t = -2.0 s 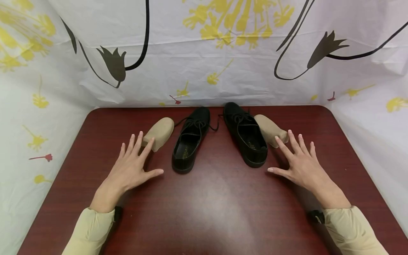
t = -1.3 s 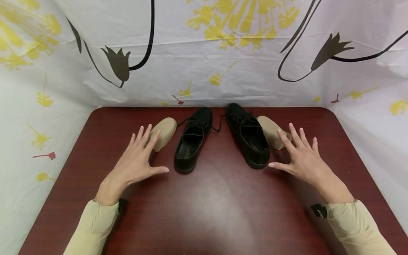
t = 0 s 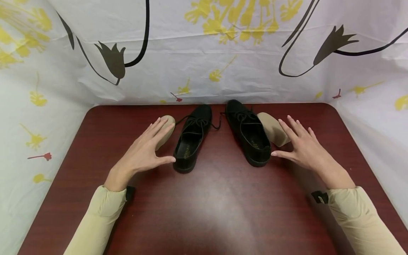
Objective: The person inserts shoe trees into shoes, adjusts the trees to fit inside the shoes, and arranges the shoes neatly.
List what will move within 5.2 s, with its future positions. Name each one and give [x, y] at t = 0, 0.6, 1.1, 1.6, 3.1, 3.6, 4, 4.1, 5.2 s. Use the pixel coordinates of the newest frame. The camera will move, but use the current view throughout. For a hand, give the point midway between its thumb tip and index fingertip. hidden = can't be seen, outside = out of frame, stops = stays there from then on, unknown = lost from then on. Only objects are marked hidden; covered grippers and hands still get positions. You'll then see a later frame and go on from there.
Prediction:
beige shoe tree: [273, 129] [273, 129] [273, 129] [273, 129] [275, 127] [278, 126] [280, 125] [281, 125] [283, 127]
left hand: [178, 143] [180, 141] [187, 138] [193, 134] [214, 134] [222, 136] [226, 136] [229, 137] [245, 135]
right hand: [280, 137] [277, 134] [279, 133] [281, 132] [285, 132] [290, 130] [293, 129] [293, 129] [296, 131]

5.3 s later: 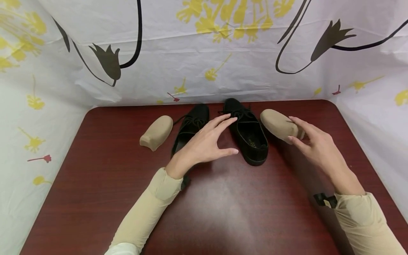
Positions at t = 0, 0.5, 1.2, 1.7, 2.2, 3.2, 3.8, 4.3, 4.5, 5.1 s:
beige shoe tree: [280, 125] [279, 124] [278, 125] [279, 128] [279, 131] [274, 141] [271, 141] [267, 140] [265, 139] [260, 138]
left hand: [241, 135] [246, 128] [246, 124] [247, 122] [245, 119] stops
right hand: [294, 129] [294, 128] [294, 128] [296, 131] [297, 134] [291, 144] [285, 148] [280, 144] [278, 144] [269, 141]

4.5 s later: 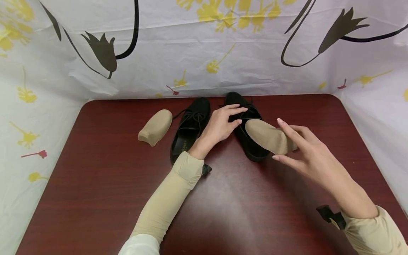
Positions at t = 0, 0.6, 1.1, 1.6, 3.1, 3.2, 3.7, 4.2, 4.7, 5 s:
beige shoe tree: [269, 137] [264, 135] [263, 134] [261, 133] [256, 129] [255, 129] [254, 128] [252, 127] stops
right hand: [282, 142] [273, 138] [269, 138] [269, 135] [263, 128] [263, 127] [262, 126] [260, 124] stops

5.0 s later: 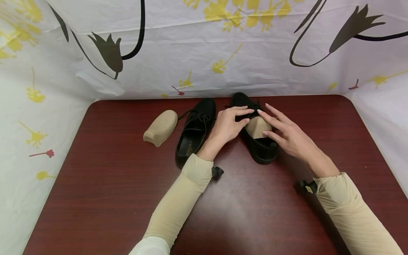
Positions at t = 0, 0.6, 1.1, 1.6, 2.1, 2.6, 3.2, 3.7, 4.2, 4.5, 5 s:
beige shoe tree: [258, 127] [258, 127] [257, 126] [257, 125] [257, 125] [257, 125] [258, 125] [261, 124] [270, 127] [276, 127] [286, 128]
black lace-up shoe: [254, 128] [254, 128] [254, 128] [254, 128] [254, 128] [254, 128] [257, 129] [261, 129] [268, 131] [275, 131] [284, 132]
left hand: [255, 115] [256, 114] [256, 114] [256, 114] [257, 115] [256, 116] [257, 116] [259, 114] [267, 116] [272, 115] [282, 116]
right hand: [266, 124] [264, 121] [263, 118] [263, 116] [262, 114] [266, 111] [268, 112] [271, 112] [281, 113] [287, 113] [298, 114]

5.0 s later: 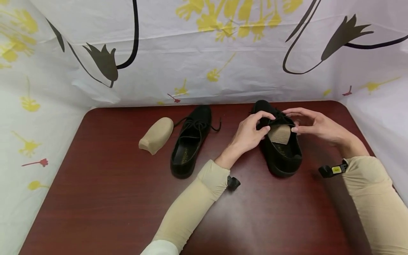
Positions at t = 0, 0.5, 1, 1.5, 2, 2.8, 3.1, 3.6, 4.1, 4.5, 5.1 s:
beige shoe tree: [280, 134] [289, 132] [298, 131] [303, 131] [308, 129] stops
black lace-up shoe: [277, 138] [286, 136] [295, 135] [300, 135] [305, 134] [307, 132] [307, 133] [304, 132] stops
left hand: [276, 122] [285, 120] [295, 120] [300, 120] [304, 118] [306, 116] [307, 116] [308, 117] [305, 117] [296, 120] [291, 125]
right hand: [292, 120] [302, 119] [313, 119] [317, 118] [321, 115] [322, 115] [322, 115] [321, 115] [328, 110] [327, 109] [323, 108]

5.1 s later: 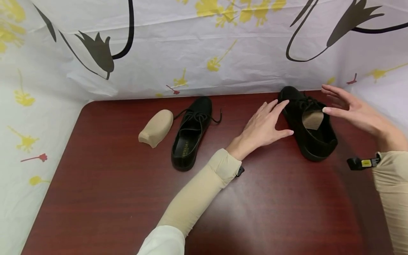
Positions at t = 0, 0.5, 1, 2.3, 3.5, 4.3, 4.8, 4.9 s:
left hand: [295, 116] [289, 124] [278, 128] [245, 128] [217, 124] [202, 125] [190, 125] [188, 125]
right hand: [327, 99] [324, 101] [315, 108] [285, 121] [250, 125] [237, 130] [228, 130] [227, 129]

